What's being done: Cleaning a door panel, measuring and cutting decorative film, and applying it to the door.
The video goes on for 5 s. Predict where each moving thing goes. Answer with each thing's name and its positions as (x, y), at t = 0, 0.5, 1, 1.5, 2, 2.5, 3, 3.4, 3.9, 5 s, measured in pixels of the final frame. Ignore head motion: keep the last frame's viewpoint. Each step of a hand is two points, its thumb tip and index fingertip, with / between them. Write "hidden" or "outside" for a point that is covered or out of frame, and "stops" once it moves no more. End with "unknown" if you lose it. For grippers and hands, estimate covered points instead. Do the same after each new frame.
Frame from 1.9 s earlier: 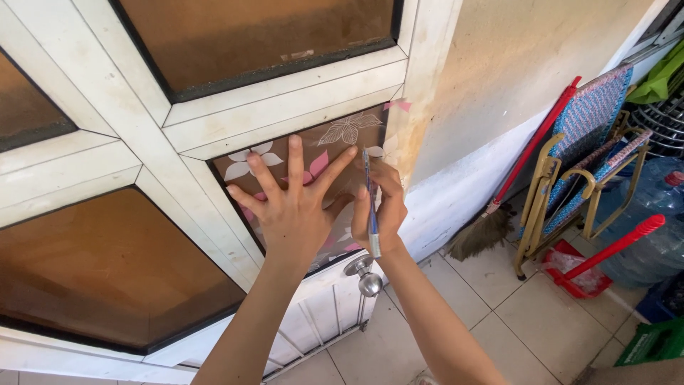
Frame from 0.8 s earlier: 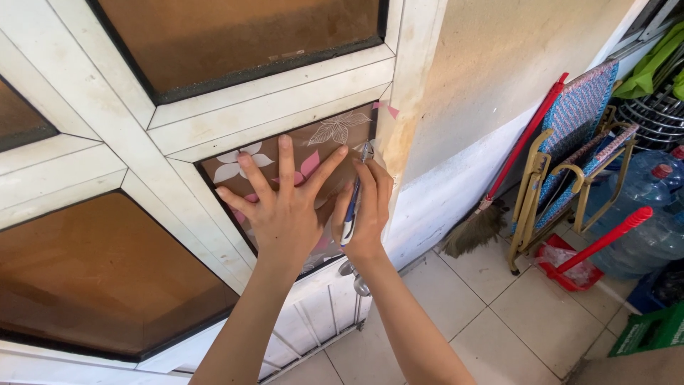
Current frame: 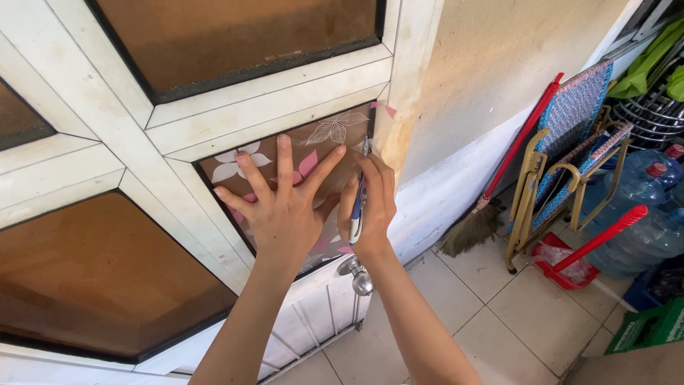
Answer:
blue and white pen: (359, 192) (361, 182) (369, 176) (382, 187) (366, 185) (351, 182) (346, 174) (349, 173) (356, 176) (377, 175)
left hand: (355, 184)/(339, 144) (355, 180)/(338, 142) (352, 186)/(334, 142) (351, 190)/(335, 144) (353, 188)/(335, 145) (334, 181)/(321, 156) (335, 183)/(324, 150) (328, 186)/(326, 145) (343, 158)/(337, 148) (350, 146)/(359, 107)
right hand: (359, 177)/(356, 158) (361, 167)/(357, 147) (366, 162)/(360, 144) (368, 156)/(378, 150) (359, 154)/(363, 153) (333, 163)/(343, 151) (323, 154)/(354, 128) (317, 155)/(349, 129) (342, 156)/(350, 134) (368, 146)/(370, 150)

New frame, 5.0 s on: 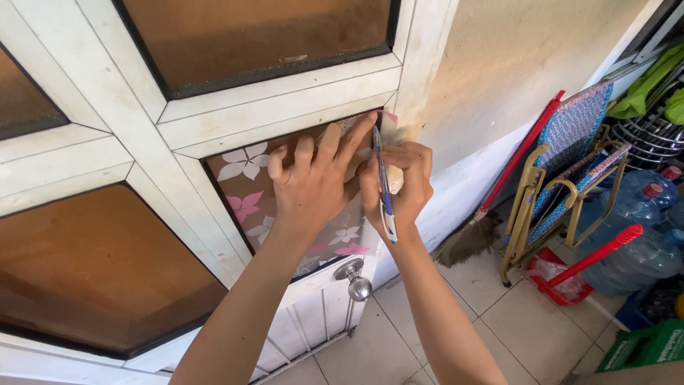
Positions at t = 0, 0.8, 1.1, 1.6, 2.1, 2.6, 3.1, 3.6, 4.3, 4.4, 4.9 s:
blue and white pen: (384, 185) (374, 178) (372, 181) (373, 182) (376, 206) (379, 242) (402, 217) (313, 277) (292, 302) (296, 312) (290, 309)
left hand: (358, 155)/(369, 117) (363, 154)/(367, 117) (357, 152)/(367, 117) (355, 152)/(366, 117) (360, 157)/(365, 120) (355, 165)/(369, 118) (367, 171)/(363, 117) (371, 169)/(365, 118) (366, 168)/(366, 125) (365, 171)/(367, 125) (367, 177)/(367, 132)
right hand: (376, 155)/(378, 160) (373, 152)/(371, 156) (371, 157)/(369, 162) (372, 154)/(370, 159) (372, 175)/(373, 180) (371, 217)/(375, 218) (376, 195)/(392, 186) (295, 269)/(305, 269) (280, 306)/(287, 293) (285, 315)/(295, 304) (282, 310)/(289, 302)

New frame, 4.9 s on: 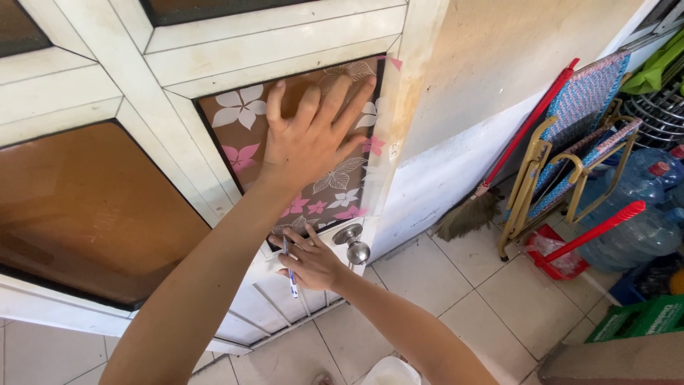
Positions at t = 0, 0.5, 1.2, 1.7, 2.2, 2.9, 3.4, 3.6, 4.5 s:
blue and white pen: (290, 267) (299, 277) (297, 240) (302, 285) (369, 218) (367, 206) (358, 205) (359, 209) (356, 226)
right hand: (281, 269)/(288, 261) (291, 272)/(298, 270) (284, 242)/(293, 227) (288, 289)/(303, 275) (362, 200)/(368, 194) (364, 186)/(362, 188) (358, 186)/(357, 189) (357, 192)/(356, 194) (360, 220)/(358, 219)

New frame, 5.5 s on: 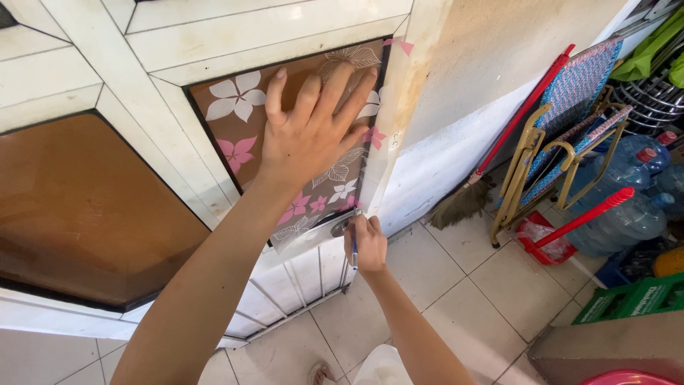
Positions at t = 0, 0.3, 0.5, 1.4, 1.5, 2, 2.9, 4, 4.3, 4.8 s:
blue and white pen: (354, 240) (388, 242) (385, 213) (391, 184) (387, 179) (376, 178) (392, 147) (399, 117) (389, 156) (377, 190)
left hand: (369, 114)/(368, 70) (369, 115)/(368, 71) (370, 117)/(370, 72) (357, 116)/(378, 90) (354, 115)/(376, 91) (345, 137)/(373, 119) (342, 139)/(359, 107) (330, 152)/(349, 99) stops
right hand: (352, 227)/(353, 227) (385, 218)/(385, 207) (362, 200)/(376, 191) (372, 158)/(379, 158) (372, 152)/(377, 159) (368, 153)/(371, 162) (379, 113)/(386, 126) (385, 93)/(402, 93) (371, 139)/(391, 135) (359, 180)/(381, 178)

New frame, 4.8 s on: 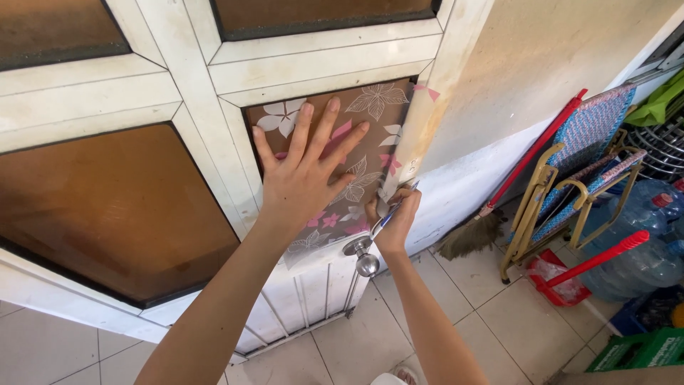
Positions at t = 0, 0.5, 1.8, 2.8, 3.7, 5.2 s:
blue and white pen: (390, 213) (401, 210) (325, 269) (314, 273) (315, 278) (312, 281)
left hand: (350, 172)/(371, 126) (350, 171)/(372, 126) (356, 172)/(365, 121) (358, 174)/(364, 121) (342, 189)/(358, 131) (357, 178)/(380, 123)
right hand: (373, 202)/(394, 201) (383, 191)/(401, 192) (310, 260)/(314, 254) (314, 266)/(303, 263) (311, 272)/(304, 265) (310, 275)/(298, 269)

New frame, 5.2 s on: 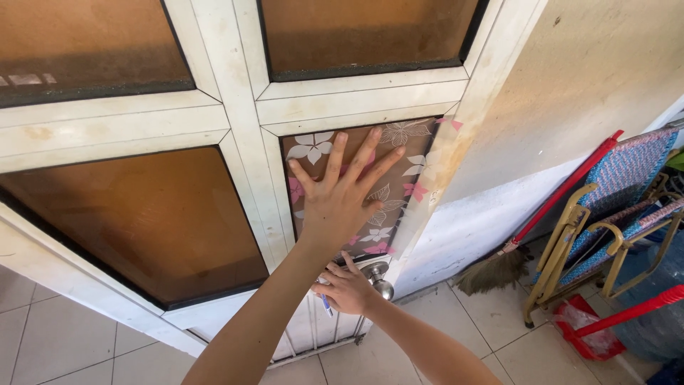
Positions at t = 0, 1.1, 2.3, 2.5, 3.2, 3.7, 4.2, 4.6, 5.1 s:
blue and white pen: (325, 299) (388, 199) (410, 196) (392, 187) (402, 178) (401, 176) (438, 207) (393, 185) (415, 166)
left hand: (377, 202)/(403, 152) (378, 180)/(396, 146) (377, 200)/(391, 150) (365, 181)/(387, 148) (378, 180)/(394, 146) (368, 177)/(393, 145) (368, 204)/(395, 148) (373, 183)/(389, 146) (373, 203)/(397, 149)
right hand: (323, 293)/(313, 286) (372, 176)/(389, 153) (405, 174)/(409, 146) (363, 170)/(381, 141) (362, 162)/(407, 132) (358, 165)/(411, 129) (429, 207)/(434, 171) (368, 179)/(388, 155) (379, 163)/(420, 140)

